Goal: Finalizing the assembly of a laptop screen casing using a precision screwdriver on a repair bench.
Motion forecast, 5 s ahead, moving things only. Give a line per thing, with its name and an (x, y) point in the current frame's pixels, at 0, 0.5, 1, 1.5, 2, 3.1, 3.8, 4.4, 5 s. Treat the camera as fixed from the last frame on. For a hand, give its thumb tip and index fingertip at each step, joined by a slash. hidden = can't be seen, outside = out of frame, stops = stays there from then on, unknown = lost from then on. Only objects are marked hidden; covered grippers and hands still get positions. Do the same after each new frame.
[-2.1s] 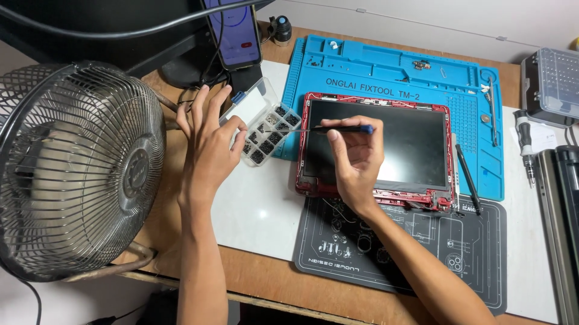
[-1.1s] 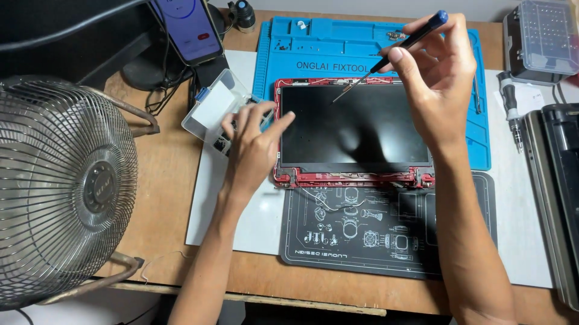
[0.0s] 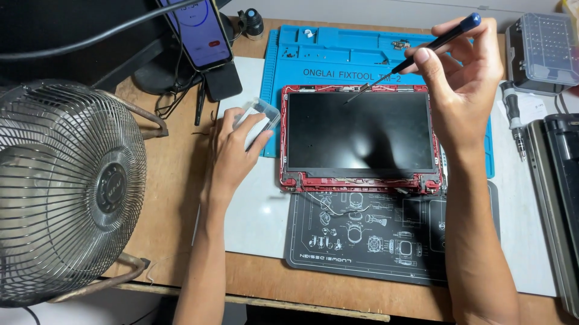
blue-capped black precision screwdriver: (413, 60) (412, 60) (405, 63) (400, 64) (398, 65) (369, 76) (356, 86) (355, 90) (354, 91)
small clear plastic screw organizer box: (253, 125) (252, 127) (252, 127) (251, 127) (232, 128) (220, 131) stops
left hand: (267, 132)/(263, 117) (263, 133)/(264, 111) (267, 140)/(267, 113) (268, 142)/(262, 114) (252, 137)/(241, 112) (270, 124)/(269, 108) (290, 111)/(294, 98) (293, 114)/(295, 108) (295, 114)/(292, 115)
right hand: (419, 46)/(443, 40) (418, 47)/(443, 38) (408, 50)/(433, 42) (402, 52)/(428, 44) (398, 54)/(422, 46) (375, 65)/(391, 56) (379, 79)/(388, 67) (376, 84)/(385, 72) (373, 85)/(382, 72)

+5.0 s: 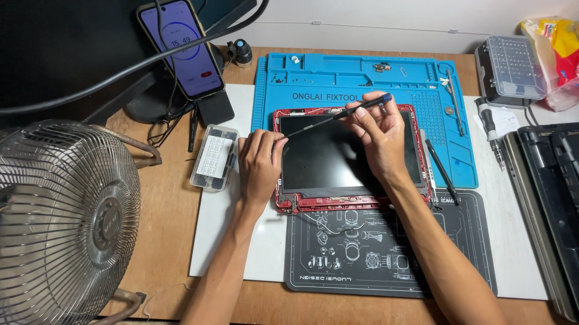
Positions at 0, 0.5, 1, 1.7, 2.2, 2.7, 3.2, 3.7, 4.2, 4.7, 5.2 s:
blue-capped black precision screwdriver: (342, 115) (342, 115) (342, 114) (359, 130) (312, 169) (295, 168) (289, 171) (276, 160) (282, 161) (279, 160) (308, 132)
left hand: (286, 138)/(284, 139) (286, 139)/(284, 139) (287, 140)/(285, 139) (280, 141)/(274, 124) (287, 141)/(278, 127) (286, 144)/(279, 125) (285, 144)/(279, 126) stops
right hand: (359, 109)/(367, 97) (360, 109)/(368, 96) (360, 107)/(369, 96) (373, 121)/(422, 104) (317, 178)/(342, 162) (301, 177)/(317, 161) (294, 177)/(306, 164) (276, 169)/(284, 148) (280, 168)/(288, 153) (281, 168)/(284, 153) (310, 132)/(326, 108)

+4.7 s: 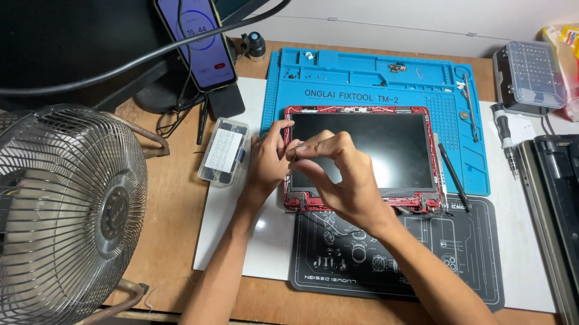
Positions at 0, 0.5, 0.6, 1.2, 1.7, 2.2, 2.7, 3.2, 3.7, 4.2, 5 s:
blue-capped black precision screwdriver: (295, 157) (327, 130) (338, 123) (328, 128) (346, 111) (347, 111) (345, 114) (342, 115) (340, 119) (341, 116) (298, 80)
left hand: (293, 145)/(293, 124) (296, 141)/(294, 126) (295, 141)/(293, 125) (295, 140)/(301, 134) (307, 144)/(304, 139) (307, 143)/(303, 141) (309, 144)/(301, 144) (309, 145)/(302, 143) (308, 143)/(302, 143) (316, 152)/(297, 119) (299, 139)/(284, 112)
right hand: (295, 165)/(301, 150) (328, 130)/(348, 105) (340, 121)/(366, 99) (333, 126)/(356, 103) (356, 108)/(390, 88) (355, 109)/(390, 86) (352, 111)/(387, 90) (349, 113)/(384, 91) (342, 117)/(378, 97) (349, 113)/(381, 94) (300, 75)/(311, 49)

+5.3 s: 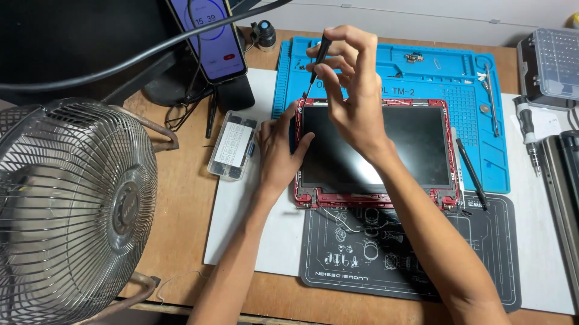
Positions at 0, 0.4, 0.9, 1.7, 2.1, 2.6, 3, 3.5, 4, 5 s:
blue-capped black precision screwdriver: (315, 71) (314, 71) (312, 73) (311, 71) (313, 75) (312, 74) (312, 72) (406, 130) (406, 155) (416, 157)
left hand: (312, 134)/(297, 104) (311, 135)/(298, 104) (311, 135)/(300, 106) (311, 135)/(299, 106) (311, 135)/(299, 107) (311, 135)/(299, 106) (311, 135)/(299, 106) (308, 132)/(305, 107) (323, 143)/(331, 136) (332, 152)/(331, 152)
right hand: (318, 65)/(331, 37) (316, 67)/(329, 40) (304, 72)/(319, 44) (313, 66)/(323, 42) (307, 70)/(326, 47) (314, 66)/(324, 51) (307, 72)/(320, 44) (427, 126)/(441, 114) (431, 155)/(447, 149) (453, 159)/(469, 154)

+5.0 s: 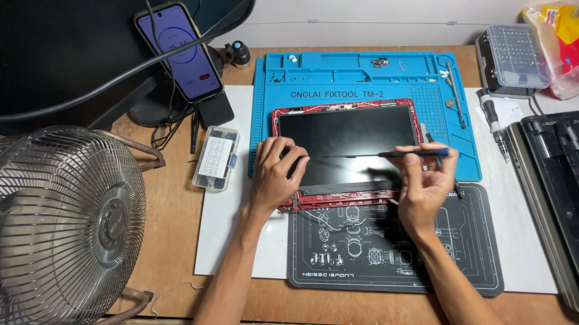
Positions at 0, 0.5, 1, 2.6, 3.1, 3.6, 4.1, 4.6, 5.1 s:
blue-capped black precision screwdriver: (382, 154) hidden hidden (527, 214) (349, 134) (351, 129) (351, 130) (351, 128) (423, 109)
left hand: (305, 157)/(305, 157) (303, 156)/(306, 156) (301, 157)/(304, 156) (302, 155)/(303, 154) (302, 155)/(301, 152) (296, 152)/(299, 150) (296, 150)/(300, 150) (297, 151)/(300, 151) (307, 159)/(296, 132)

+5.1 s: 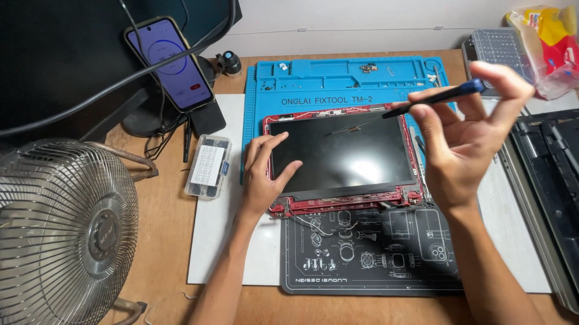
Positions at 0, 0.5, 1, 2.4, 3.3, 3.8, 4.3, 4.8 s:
blue-capped black precision screwdriver: (404, 110) (472, 139) (481, 144) (478, 156) (471, 154) (468, 154) (481, 105) (440, 126)
left hand: (297, 162)/(286, 136) (298, 163)/(293, 145) stops
right hand: (416, 104)/(474, 79) (482, 135)/(534, 131) (489, 139)/(528, 125) (471, 147)/(514, 138) (481, 145)/(511, 139) (473, 144)/(515, 130) (495, 135)/(514, 136) (458, 152)/(455, 137)

